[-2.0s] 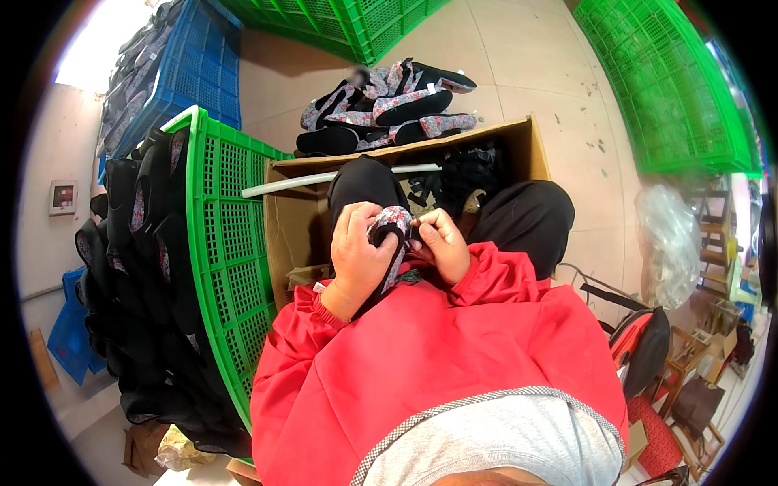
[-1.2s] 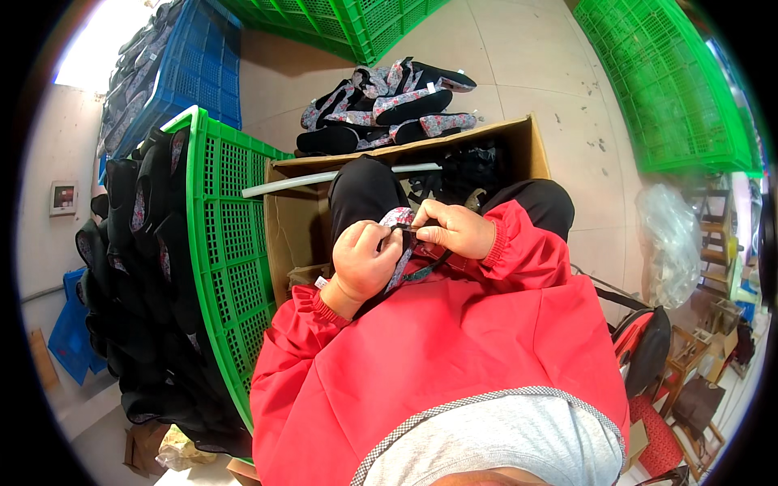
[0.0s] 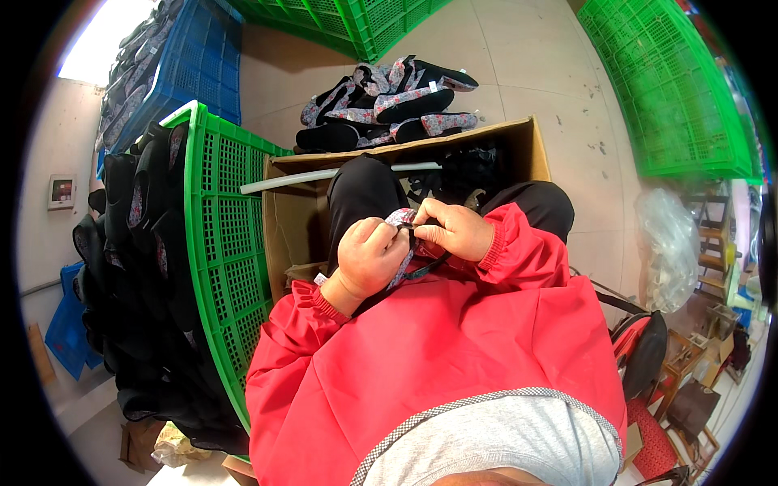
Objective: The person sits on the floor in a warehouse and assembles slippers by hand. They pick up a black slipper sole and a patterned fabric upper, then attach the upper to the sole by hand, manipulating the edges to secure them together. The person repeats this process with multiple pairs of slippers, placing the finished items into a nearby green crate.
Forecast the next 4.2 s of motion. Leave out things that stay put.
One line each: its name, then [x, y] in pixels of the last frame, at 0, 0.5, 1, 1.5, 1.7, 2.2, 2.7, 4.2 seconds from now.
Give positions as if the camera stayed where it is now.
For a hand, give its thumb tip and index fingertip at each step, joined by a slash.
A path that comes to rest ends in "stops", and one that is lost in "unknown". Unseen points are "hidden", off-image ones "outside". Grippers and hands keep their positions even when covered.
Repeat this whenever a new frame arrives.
black slipper with floral lining: [402, 252] [403, 253] [404, 256] [406, 258] [408, 260] [403, 258] [397, 229] [404, 247]
small thread snips: [411, 226] [411, 227] [413, 230] [414, 230] [416, 233] [421, 235] [423, 168] [429, 198]
left hand: [398, 242]/[404, 235] [402, 240]/[407, 235] [404, 243]/[407, 240] [406, 244]/[409, 243] [406, 245]/[409, 245] [397, 240]/[401, 228] [395, 187]/[386, 184] [389, 226]/[398, 218]
right hand: [416, 230]/[420, 225] [417, 230]/[421, 226] [419, 233]/[426, 227] [421, 233]/[428, 230] [421, 235]/[428, 232] [413, 250]/[417, 228] [405, 193]/[428, 157] [423, 231]/[417, 219]

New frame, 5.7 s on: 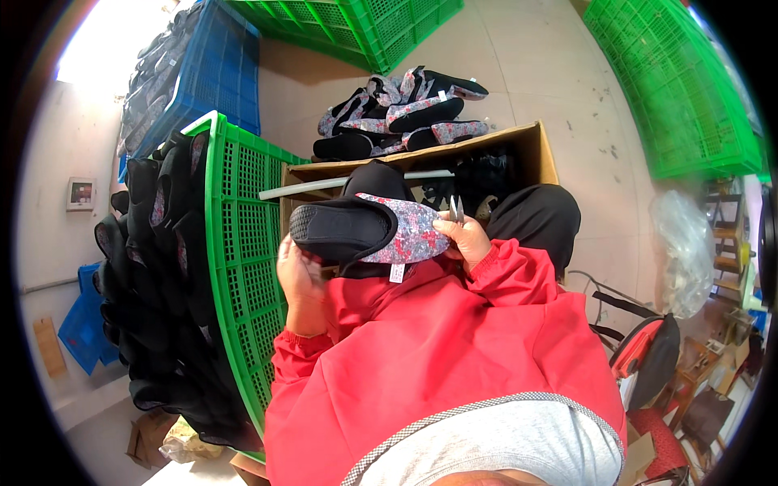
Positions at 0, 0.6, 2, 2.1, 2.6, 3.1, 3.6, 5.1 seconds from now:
black slipper with floral lining: [368, 231] [392, 227] [392, 242] [392, 242] [392, 243] [418, 215] [485, 178] [374, 235]
small thread snips: [457, 211] [465, 204] [413, 228] [412, 227] [410, 223] [483, 175] [556, 177] hidden
left hand: [297, 235]/[303, 224] [375, 248]/[368, 219] [390, 252]/[374, 234] [391, 252]/[374, 234] [392, 251]/[375, 234] [408, 253]/[414, 226] [482, 184]/[478, 171] [365, 240]/[364, 245]
right hand: [437, 223]/[431, 218] [451, 207]/[444, 220] [411, 232]/[421, 225] [411, 232]/[421, 224] [410, 228]/[419, 221] [480, 171]/[458, 181] [529, 179]/[530, 158] [366, 215]/[372, 208]

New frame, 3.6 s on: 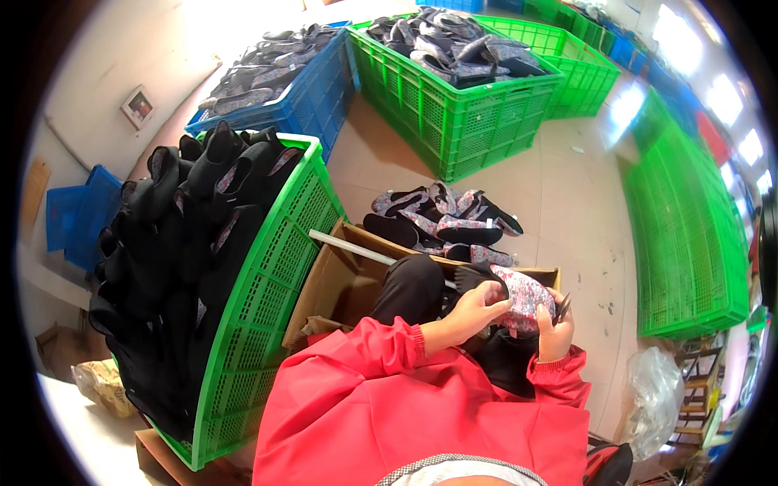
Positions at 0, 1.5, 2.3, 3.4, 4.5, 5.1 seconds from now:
black slipper with floral lining: [508, 298] [404, 311] [411, 305] [415, 287] [429, 304] [454, 298]
small thread snips: [562, 310] hidden [457, 285] [429, 295] hidden hidden
left hand: [506, 302]/[504, 291] [396, 311]/[392, 316] [379, 309]/[379, 295] [401, 265]/[398, 262] [401, 330]/[398, 301] [430, 361]/[426, 314]
right hand: [541, 307]/[547, 292] [404, 292]/[410, 289] [428, 295]/[435, 282] [420, 298]/[426, 293] [452, 279]/[440, 280] [490, 241]/[484, 232]

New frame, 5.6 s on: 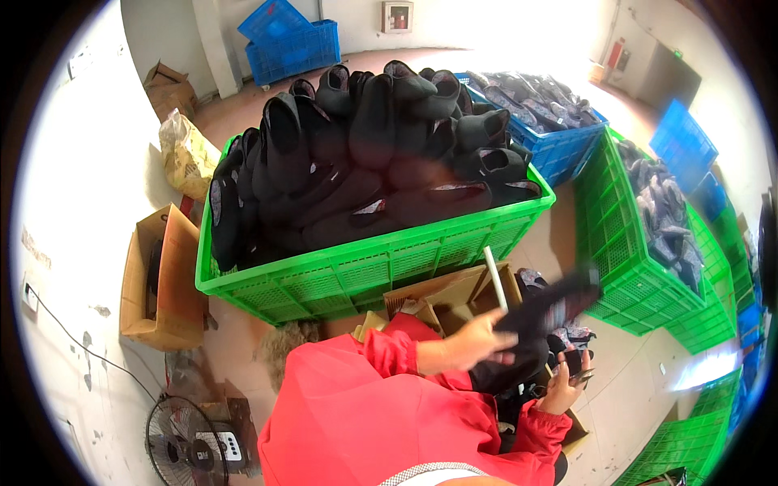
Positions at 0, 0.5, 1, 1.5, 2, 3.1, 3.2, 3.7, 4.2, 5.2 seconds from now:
black slipper with floral lining: [545, 310] [331, 112] [405, 113] hidden hidden hidden hidden hidden hidden hidden
floral slipper with black sole: [533, 302] [533, 302] [533, 302] [533, 302] [533, 298] [501, 383] [504, 380] [512, 386] [530, 393] [521, 390]
small thread snips: [581, 378] [544, 396] [537, 416] [518, 416] [514, 414] [525, 421] [525, 420] [528, 423] [539, 416] [545, 414]
left hand: [518, 338]/[522, 319] [347, 133]/[341, 116] [396, 112]/[383, 93] [538, 319]/[545, 317] [532, 310]/[531, 307] [472, 351]/[481, 349] [497, 359]/[507, 357] [525, 388]/[523, 383] [549, 393]/[548, 391] [543, 396]/[544, 396]
right hand: [565, 366]/[583, 352] [534, 395]/[539, 388] [524, 410]/[527, 403] [506, 409]/[511, 403] [501, 407]/[506, 400] [512, 409]/[524, 403] [512, 408]/[523, 403] [519, 413]/[526, 407] [540, 420]/[538, 413] [534, 399]/[545, 395]

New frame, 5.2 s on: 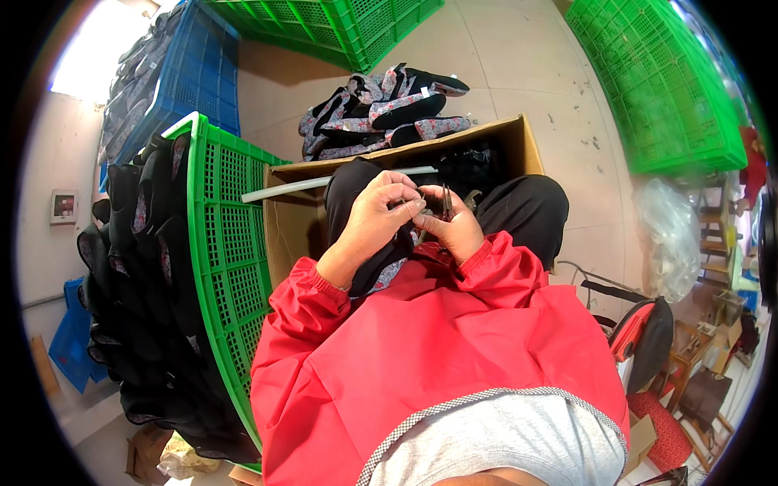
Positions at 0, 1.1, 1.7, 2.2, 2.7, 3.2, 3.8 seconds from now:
small thread snips: [446, 204] [485, 186] [430, 224] [424, 218] [423, 218] [422, 219] [432, 219]
right hand: [416, 219]/[421, 193] [472, 182]/[453, 180] [431, 225]/[434, 230] [426, 219]/[428, 227] [425, 220]/[430, 226] [425, 221]/[430, 226] [432, 217]/[435, 223]

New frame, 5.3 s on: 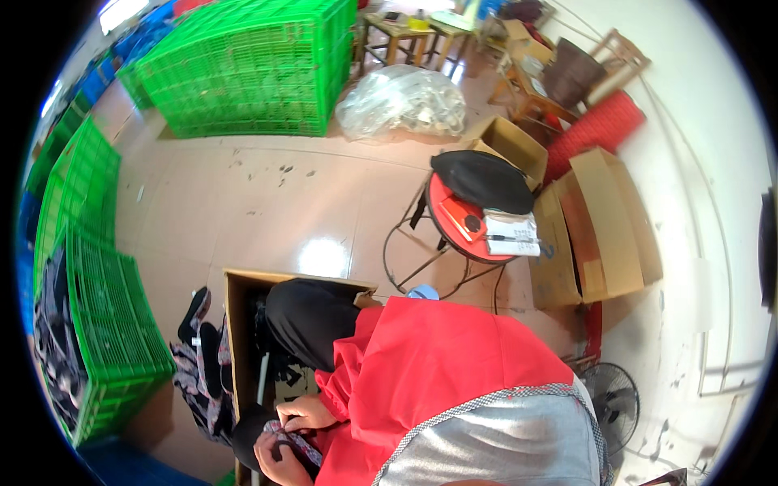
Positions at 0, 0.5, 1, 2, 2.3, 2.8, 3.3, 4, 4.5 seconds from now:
floral slipper with black sole: [295, 447] [300, 451] [297, 448] [294, 460] [294, 461] [294, 460] [296, 461] [317, 463] [289, 430]
small thread snips: hidden hidden [286, 393] [281, 413] [288, 417] [286, 417] [291, 427] [286, 415] [291, 406]
left hand: [282, 445]/[277, 438] [282, 442]/[276, 440] [285, 442]/[277, 435] [290, 447]/[278, 455] [289, 444]/[275, 452] [289, 444]/[276, 451] [292, 444]/[278, 451] outside [291, 444]/[262, 436]
right hand: [289, 429]/[288, 426] [288, 443]/[282, 437] [286, 406]/[288, 405] [285, 421]/[276, 409] [296, 425]/[283, 412] [295, 425]/[282, 415] [300, 429]/[288, 419] [297, 428]/[275, 414] [300, 427]/[276, 406]

